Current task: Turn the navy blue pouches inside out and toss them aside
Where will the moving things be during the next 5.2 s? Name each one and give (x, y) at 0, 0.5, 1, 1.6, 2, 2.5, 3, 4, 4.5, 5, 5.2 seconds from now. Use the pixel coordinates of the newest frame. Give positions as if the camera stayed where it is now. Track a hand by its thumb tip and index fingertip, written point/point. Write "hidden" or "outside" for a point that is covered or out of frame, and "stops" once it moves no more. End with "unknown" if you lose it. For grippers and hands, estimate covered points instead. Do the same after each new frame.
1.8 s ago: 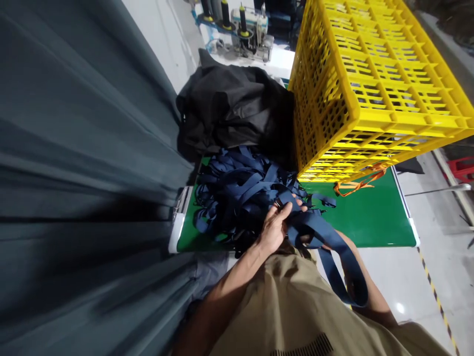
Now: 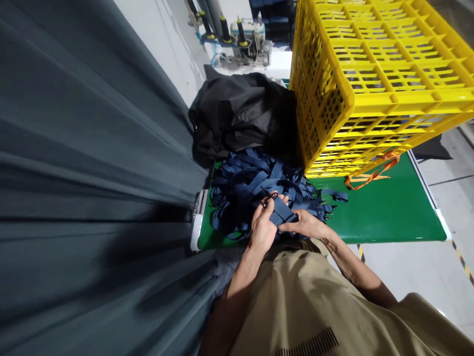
navy webbing strap with clips: (281, 213) (285, 215) (288, 214) (283, 217) (287, 212) (287, 215) (284, 217) (277, 213) (287, 219) (296, 219) (298, 217)
left hand: (274, 198)/(276, 195) (272, 200)/(274, 202) (281, 211)/(279, 195) (271, 215)/(269, 204) (279, 212)/(277, 203) (283, 216)/(281, 207) (284, 219)/(281, 211) (262, 201)/(264, 199) (273, 207)/(277, 205) (295, 233)/(292, 214) (288, 229)/(292, 212)
right hand: (277, 228)/(281, 226) (282, 225)/(288, 229) (287, 226)/(284, 225) (282, 223)/(281, 208) (292, 209)/(288, 205) (291, 210)/(288, 211) (282, 213)/(283, 214) (283, 212)/(279, 204) (293, 198)/(289, 196) (307, 180)/(306, 193) (320, 176)/(316, 199)

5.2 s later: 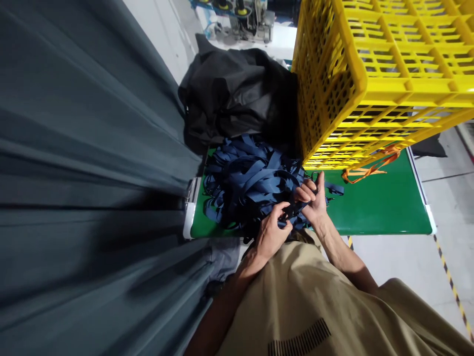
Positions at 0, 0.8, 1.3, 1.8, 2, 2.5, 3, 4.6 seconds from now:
navy webbing strap with clips: (295, 210) (298, 204) (292, 211) (277, 202) (277, 203) (302, 202) (306, 201) (273, 232)
left hand: (284, 222)/(289, 205) (291, 221)/(290, 205) (286, 205)/(277, 202) (265, 189)/(274, 189) (268, 192)/(281, 188) (304, 229)/(304, 231) (262, 240)/(258, 245) (282, 221)/(280, 228)
right hand: (321, 168)/(315, 192) (323, 166)/(318, 184) (315, 168)/(310, 174) (272, 200)/(271, 194) (270, 203)/(270, 199) (316, 166)/(317, 175) unknown

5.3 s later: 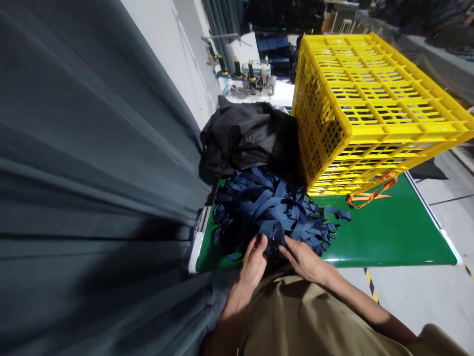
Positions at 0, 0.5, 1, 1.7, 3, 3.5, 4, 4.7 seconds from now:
navy webbing strap with clips: (273, 242) (267, 247) (273, 242) (318, 254) (370, 198) (361, 188) stops
left hand: (264, 233)/(270, 231) (261, 230)/(271, 236) (275, 227)/(265, 217) (327, 233)/(313, 229) (375, 192)/(369, 191) (371, 208)/(363, 208) (427, 232)/(421, 226) outside
right hand: (280, 247)/(277, 251) (270, 260)/(268, 265) (267, 272)/(270, 254) (322, 257)/(323, 267) (460, 283)/(450, 291) unknown

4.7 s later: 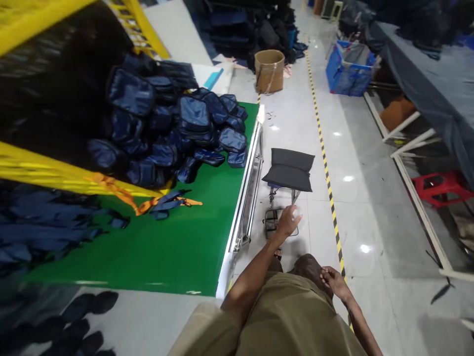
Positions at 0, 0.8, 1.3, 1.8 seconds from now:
metal rod stand with white tip: (279, 220) (282, 220) (273, 229) (266, 227)
left hand: (300, 217)/(299, 209) (285, 217)/(284, 216) (287, 220)/(287, 215) (272, 221)/(278, 217)
right hand: (317, 268)/(319, 271) (305, 195)/(307, 196) (257, 188)/(256, 190) (235, 183)/(233, 184)

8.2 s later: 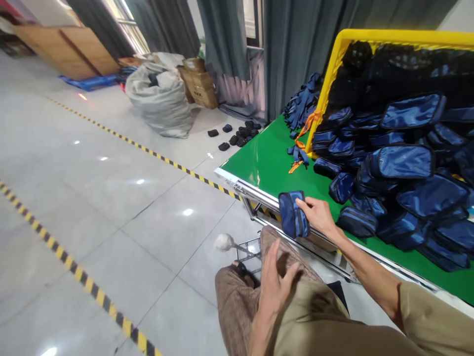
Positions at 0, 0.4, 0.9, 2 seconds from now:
small navy blue pouch: (293, 214) (280, 232) (283, 248) (379, 305)
small navy blue pouch: (357, 222) (323, 244) (343, 249) (343, 249)
left hand: (292, 264)/(279, 243) (282, 251)/(285, 259) (286, 257)/(288, 262) (385, 304)/(374, 298)
right hand: (297, 199)/(310, 212) (299, 222)/(298, 223) (318, 217)/(323, 225) (327, 203)/(328, 214)

